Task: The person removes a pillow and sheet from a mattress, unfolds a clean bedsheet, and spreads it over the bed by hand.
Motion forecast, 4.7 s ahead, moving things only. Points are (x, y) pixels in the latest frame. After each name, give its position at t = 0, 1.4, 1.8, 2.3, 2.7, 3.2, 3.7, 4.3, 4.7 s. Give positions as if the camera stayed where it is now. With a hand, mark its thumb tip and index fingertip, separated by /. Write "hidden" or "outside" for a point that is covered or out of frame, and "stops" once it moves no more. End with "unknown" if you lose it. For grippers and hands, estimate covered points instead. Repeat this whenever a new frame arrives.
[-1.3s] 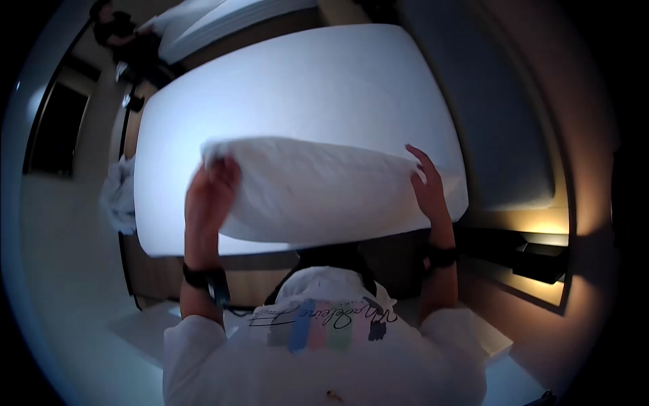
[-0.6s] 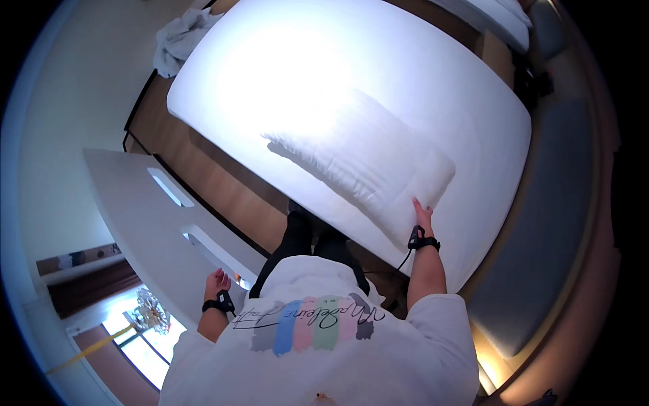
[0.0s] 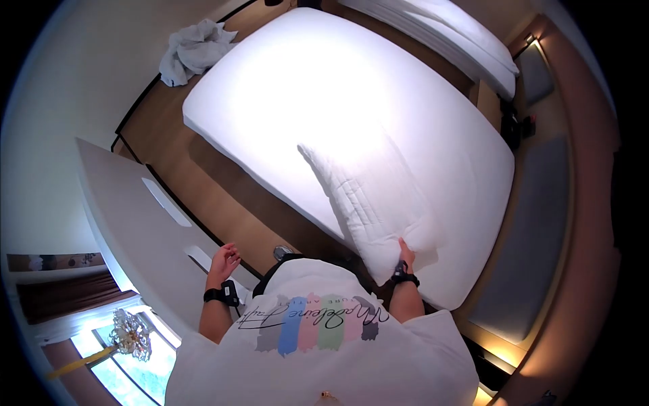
white pillow: (373, 201) (143, 79) (140, 99) (143, 103) (142, 66) (161, 18) (181, 32) stops
left hand: (228, 248)/(232, 245) (91, 137)/(94, 135) (91, 104)/(92, 106) (111, 87)/(110, 90) (120, 46)/(119, 48) (138, 11)/(139, 13) (160, 46)/(161, 49) (172, 61)/(172, 64) (185, 61)/(185, 63)
right hand: (399, 238)/(401, 244) (173, 56)/(173, 48) (142, 55)/(152, 54) (161, 46)/(159, 49) (167, 25)/(166, 26) (156, 23)/(157, 24) (134, 56)/(136, 56) (148, 112)/(148, 110) (164, 109)/(167, 112)

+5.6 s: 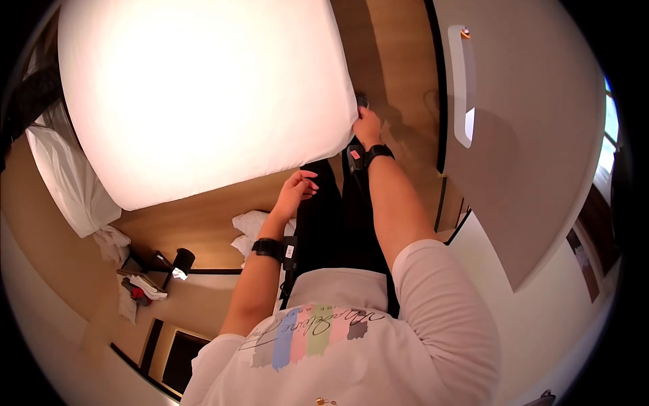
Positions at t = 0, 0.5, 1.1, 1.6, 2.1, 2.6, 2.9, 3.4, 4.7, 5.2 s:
white bedsheet: (208, 96) (213, 87) (211, 83) (166, 66) (113, 54) (84, 78) (84, 97) (68, 105) (99, 69) (117, 2)
left hand: (307, 181)/(315, 177) (290, 169)/(298, 168) (307, 187)/(314, 185) (153, 234)/(154, 202) (135, 259)/(139, 236) (156, 236)/(146, 219) (132, 258)/(133, 234) (101, 327)/(94, 304) (241, 405)/(213, 371) (173, 199)/(185, 173)
right hand: (359, 115)/(356, 113) (362, 110)/(360, 121) (373, 141)/(378, 150) outside (318, 200)/(342, 215) (98, 188)/(106, 182) (113, 179)/(116, 173) unknown

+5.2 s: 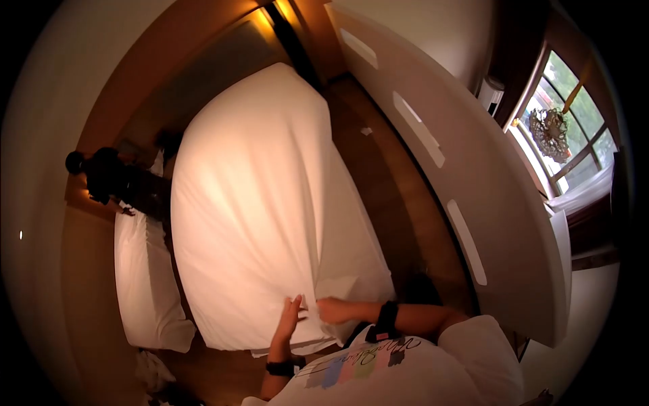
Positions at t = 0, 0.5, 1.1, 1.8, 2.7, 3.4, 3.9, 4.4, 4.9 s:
white bedsheet: (253, 213) (301, 160) (269, 142) (250, 81) (235, 76) (237, 79) (229, 44) (234, 63) (235, 54)
left hand: (300, 298)/(299, 299) (303, 263)/(298, 258) (283, 259)/(284, 258) (179, 145)/(174, 157) (244, 61)/(250, 68) (241, 49)/(241, 59) (255, 37)/(249, 42) (257, 35)/(255, 37) (253, 45)/(249, 52)
right hand: (323, 316)/(321, 313) (417, 208)/(409, 216) (301, 113)/(300, 118) (268, 69)/(263, 73) (272, 70)/(270, 77) (275, 54)/(276, 60) (245, 26)/(241, 30) (232, 54)/(234, 59) (255, 37)/(255, 41)

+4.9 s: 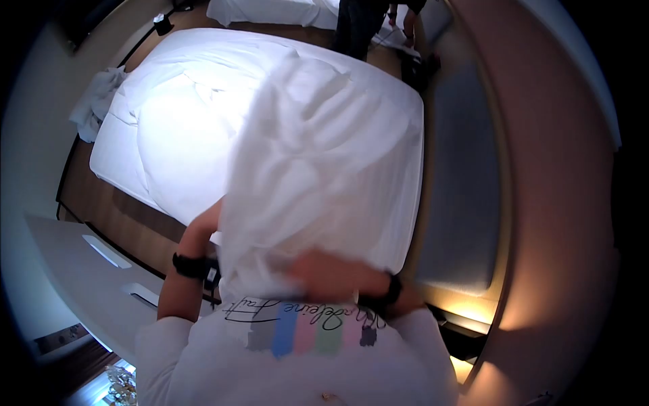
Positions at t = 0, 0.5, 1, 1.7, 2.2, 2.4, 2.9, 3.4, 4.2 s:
white bedsheet: (274, 162) (215, 174) (213, 165) (149, 145) (89, 190) (92, 197) (70, 147) (25, 129) (34, 81)
left hand: (254, 218)/(262, 201) (226, 243)/(226, 234) (188, 244)/(182, 244) (128, 163)/(129, 165) (84, 260)/(93, 246) (65, 256)/(66, 245) (43, 214)/(47, 208) (26, 207)/(28, 203) (39, 99)/(37, 95)
right hand: (305, 250)/(288, 238) (318, 214)/(307, 203) (400, 178)/(415, 159) (274, 160)/(274, 165) (117, 172)/(119, 181) (97, 166)/(100, 174) (71, 128)/(73, 131) (22, 111)/(24, 110) unknown

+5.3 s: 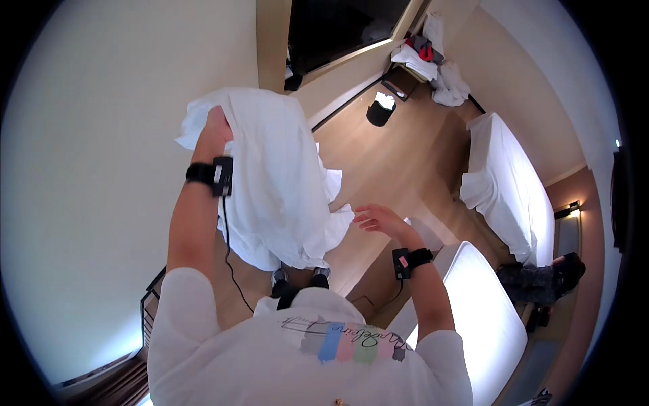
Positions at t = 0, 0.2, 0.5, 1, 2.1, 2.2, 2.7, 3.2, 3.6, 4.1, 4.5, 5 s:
white bedsheet: (274, 178) (276, 195) (297, 215) stops
white quilted mattress pad: (477, 315) (477, 315) (477, 315) (477, 315) (477, 315) (477, 315) (418, 363) (421, 372) (425, 384) (430, 388) (436, 388) (441, 397)
left hand: (239, 112)/(250, 108) (228, 141)/(234, 142) (253, 203)/(264, 199) (329, 235)/(337, 236) (362, 384)/(359, 383) (364, 376)/(361, 376) (378, 362)/(376, 360) (370, 382)/(370, 377) outside outside outside outside
right hand: (369, 212)/(359, 212) (364, 227)/(355, 226) (373, 245)/(363, 245) (350, 352)/(348, 347) outside outside (352, 400)/(349, 399) outside outside outside outside outside

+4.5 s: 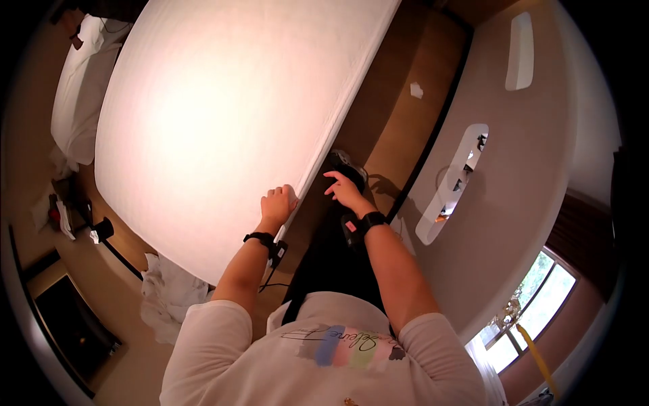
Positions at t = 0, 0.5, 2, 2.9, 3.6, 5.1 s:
white quilted mattress pad: (228, 122) (242, 102) outside outside outside outside
left hand: (291, 202)/(283, 195) (304, 181)/(296, 177) (396, 23)/(392, 26) (365, 20)/(364, 27) outside outside
right hand: (332, 189)/(324, 179) (333, 96)/(345, 89) (416, 31)/(414, 33) outside outside outside

